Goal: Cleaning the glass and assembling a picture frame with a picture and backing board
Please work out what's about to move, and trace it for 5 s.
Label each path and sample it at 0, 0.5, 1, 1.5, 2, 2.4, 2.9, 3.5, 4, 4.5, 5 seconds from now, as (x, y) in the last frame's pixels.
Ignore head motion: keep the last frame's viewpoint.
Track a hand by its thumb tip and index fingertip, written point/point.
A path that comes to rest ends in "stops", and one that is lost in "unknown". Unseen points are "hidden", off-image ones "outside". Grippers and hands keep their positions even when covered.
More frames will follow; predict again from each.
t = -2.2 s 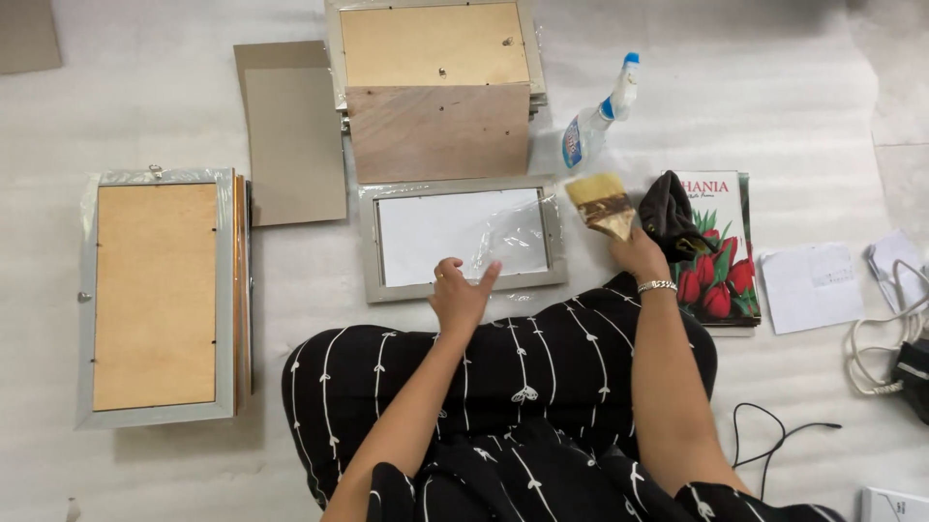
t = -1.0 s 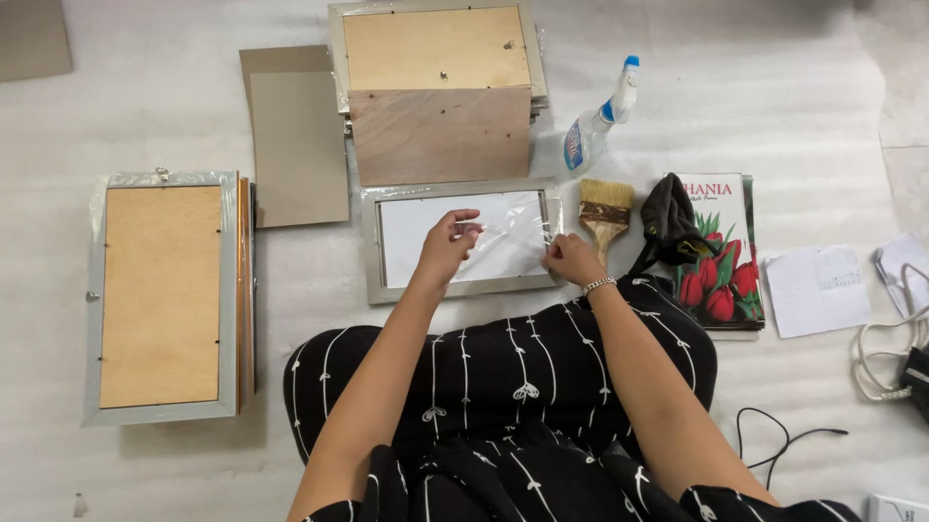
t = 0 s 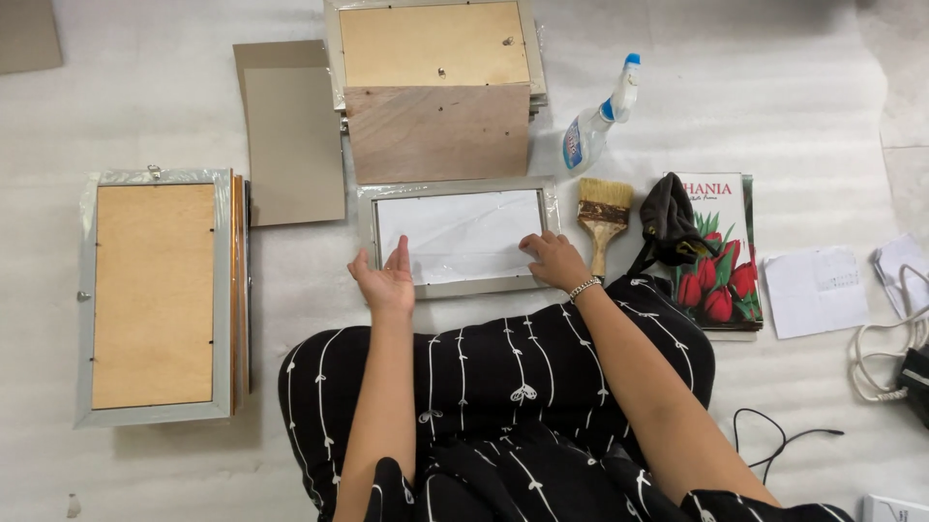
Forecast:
plywood backing board: (438, 133) (438, 133) (438, 133) (438, 133) (438, 133) (446, 132) (441, 177) (530, 227) (519, 228) (506, 232) (492, 234)
left hand: (357, 248)/(350, 260) (411, 256)/(388, 227) (412, 263)/(405, 237) (410, 263)/(401, 236) (404, 259)/(394, 233) (402, 252)/(384, 225) (373, 243)/(369, 229) (400, 259)/(391, 236) (399, 258)/(390, 234) (419, 259)/(389, 234) (423, 262)/(389, 235)
right hand: (533, 267)/(526, 246) (523, 265)/(509, 249) (560, 264)/(559, 256) (554, 257)/(553, 254) (534, 186)/(532, 175) (544, 118)/(533, 127) (530, 171)/(545, 137) (616, 220)/(622, 207) (592, 222)/(604, 211) (561, 239)/(593, 214) (545, 242)/(580, 219)

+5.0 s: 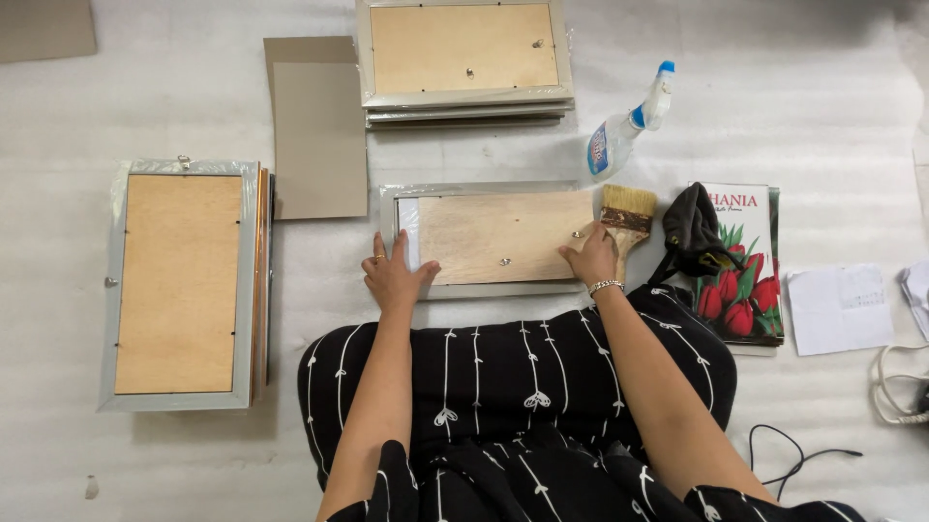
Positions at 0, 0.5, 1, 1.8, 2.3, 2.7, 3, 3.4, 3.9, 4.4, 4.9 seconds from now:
plywood backing board: (507, 238) (494, 237) (487, 238) stops
left hand: (437, 263)/(404, 234) (434, 264)/(404, 234) (424, 265)/(390, 233) (421, 266)/(391, 233) (421, 264)/(389, 231) (419, 264)/(388, 231) (434, 261)/(422, 223) (497, 227)/(501, 204) (496, 228)/(501, 203) (498, 240)/(503, 201) (514, 294)/(516, 286)
right hand: (560, 248)/(596, 225) (546, 249)/(583, 226) (540, 250)/(576, 226) (535, 257)/(574, 233) (556, 272)/(573, 226) (552, 271)/(572, 226) (559, 250)/(575, 229) (555, 236)/(565, 225) (558, 229)/(564, 232) (579, 234)/(582, 226) (556, 272)/(574, 253)

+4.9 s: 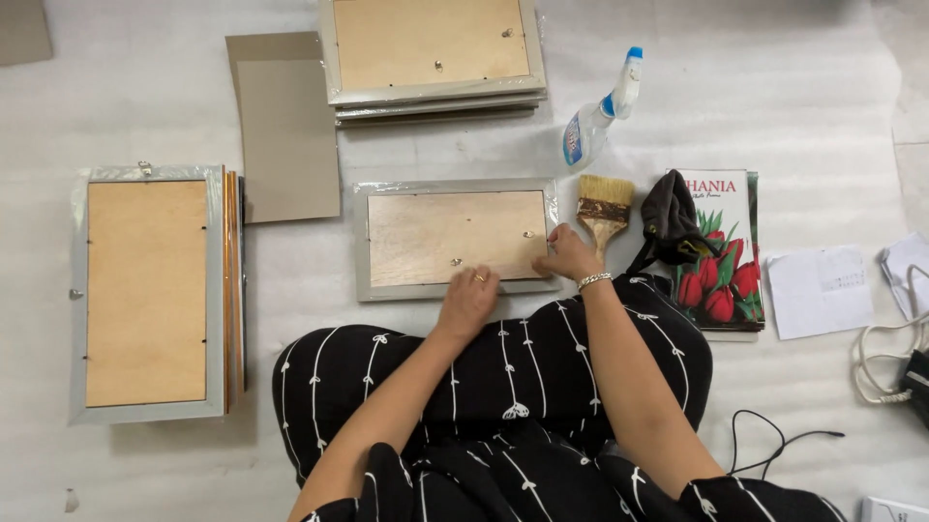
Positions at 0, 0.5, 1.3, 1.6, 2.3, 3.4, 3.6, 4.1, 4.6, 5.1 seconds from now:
wide wooden-handled paintbrush: (602, 212) (602, 212) (602, 212) (602, 212) (602, 212) (602, 212) (602, 212) (613, 207) (638, 225) (627, 209)
plywood backing board: (457, 238) (457, 238) (457, 238) (459, 229) (460, 234) (476, 244) stops
grey picture frame: (457, 239) (457, 239) (457, 239) (459, 230) (460, 235) (476, 245) stops
left hand: (492, 288)/(493, 279) (500, 309)/(508, 289) (482, 313)/(480, 271) (390, 280)/(361, 250) (383, 283)/(351, 261) (442, 268)/(427, 231) (453, 279)/(438, 226) (408, 265)/(354, 246) (418, 273)/(349, 246) (419, 273)/(349, 244)
right hand: (535, 264)/(553, 244) (525, 279)/(535, 239) (530, 264)/(541, 237) (541, 254)/(560, 243) (538, 250)/(566, 252) (522, 257)/(531, 233) (523, 257)/(531, 232) (592, 259)/(624, 244) (671, 202)/(700, 190) (637, 198)/(657, 194)

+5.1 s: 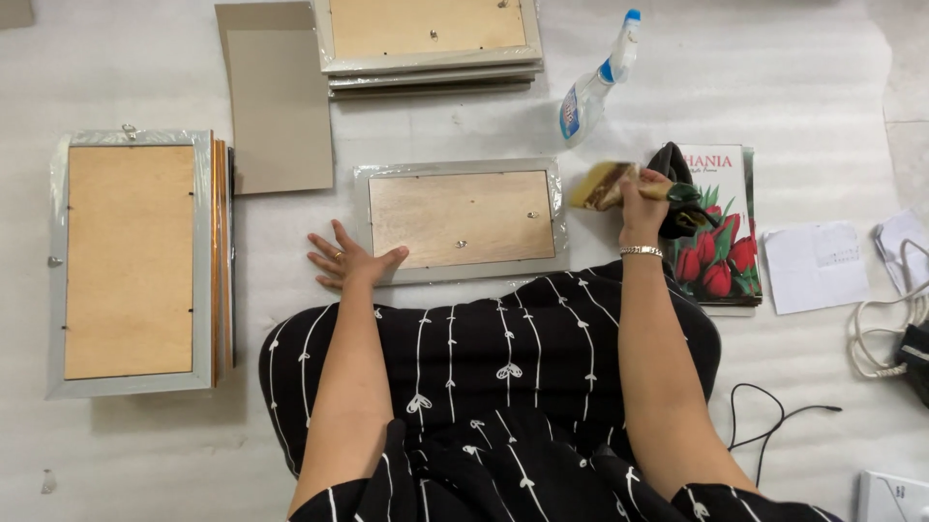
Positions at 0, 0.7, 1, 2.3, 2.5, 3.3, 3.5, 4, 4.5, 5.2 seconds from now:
left hand: (404, 252)/(332, 222) (408, 254)/(335, 223) (406, 254)/(335, 224) (405, 254)/(335, 223) (405, 254)/(335, 222) (407, 254)/(337, 223) (406, 255)/(335, 225) (408, 255)/(337, 224) (409, 255)/(338, 223) (401, 243)/(372, 228)
right hand: (623, 177)/(642, 173) (588, 221)/(594, 225) (550, 234)/(553, 229) (542, 239)/(559, 222) (521, 267)/(524, 254) (521, 264)/(526, 255) (490, 261)/(493, 251) (426, 274)/(430, 266) (431, 271)/(431, 264) (430, 262)/(432, 256)

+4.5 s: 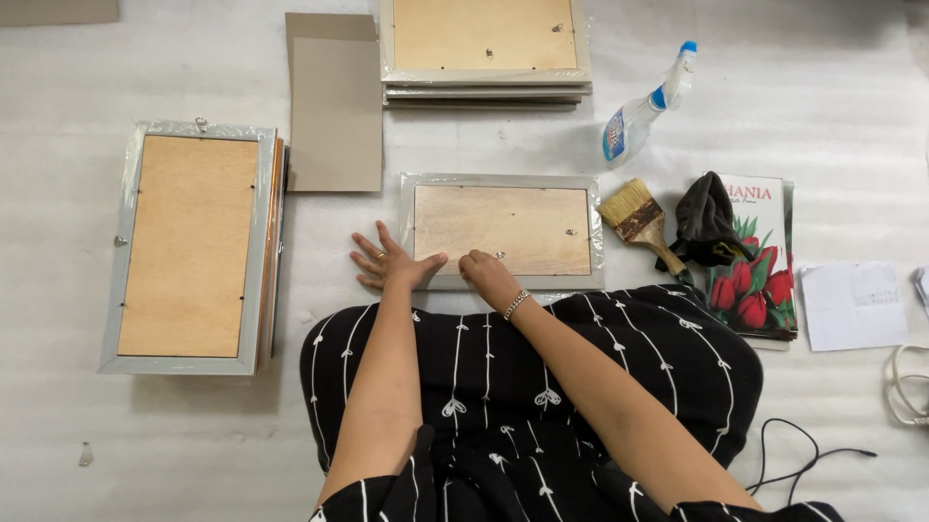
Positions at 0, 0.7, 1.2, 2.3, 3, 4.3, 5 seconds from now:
wide wooden-handled paintbrush: (639, 219) (639, 219) (639, 219) (639, 219) (639, 219) (636, 216) (660, 199)
left hand: (444, 258)/(377, 223) (436, 246)/(410, 230) (438, 247)/(415, 229) (471, 254)/(446, 217) stops
right hand: (464, 276)/(464, 270) (464, 267)/(466, 262) (464, 269)/(466, 263) (459, 196)/(462, 189) (543, 194)/(541, 184) (652, 249)/(671, 236) (698, 196)/(728, 190)

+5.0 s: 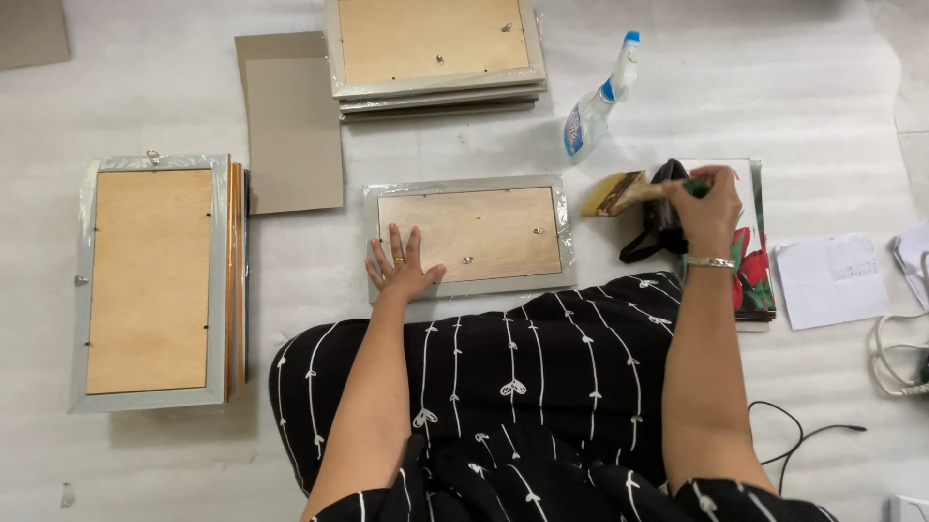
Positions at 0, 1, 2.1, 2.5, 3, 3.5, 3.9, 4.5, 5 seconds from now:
wide wooden-handled paintbrush: (624, 193) (583, 163) (500, 204) (498, 166) (453, 189) (428, 205) (409, 270) (379, 188) (567, 183)
left hand: (441, 265)/(415, 228) (442, 266)/(417, 229) (446, 268)/(419, 230) (445, 267)/(420, 230) (393, 256)/(386, 223) (315, 234)/(323, 228) stops
right hand: (662, 187)/(692, 178) (581, 180)/(579, 163) (504, 199)/(501, 182) (500, 163)/(501, 144) (455, 177)/(459, 166) (430, 193)/(432, 178) (405, 255)/(403, 246) (376, 195)/(382, 184) (562, 189)/(578, 174)

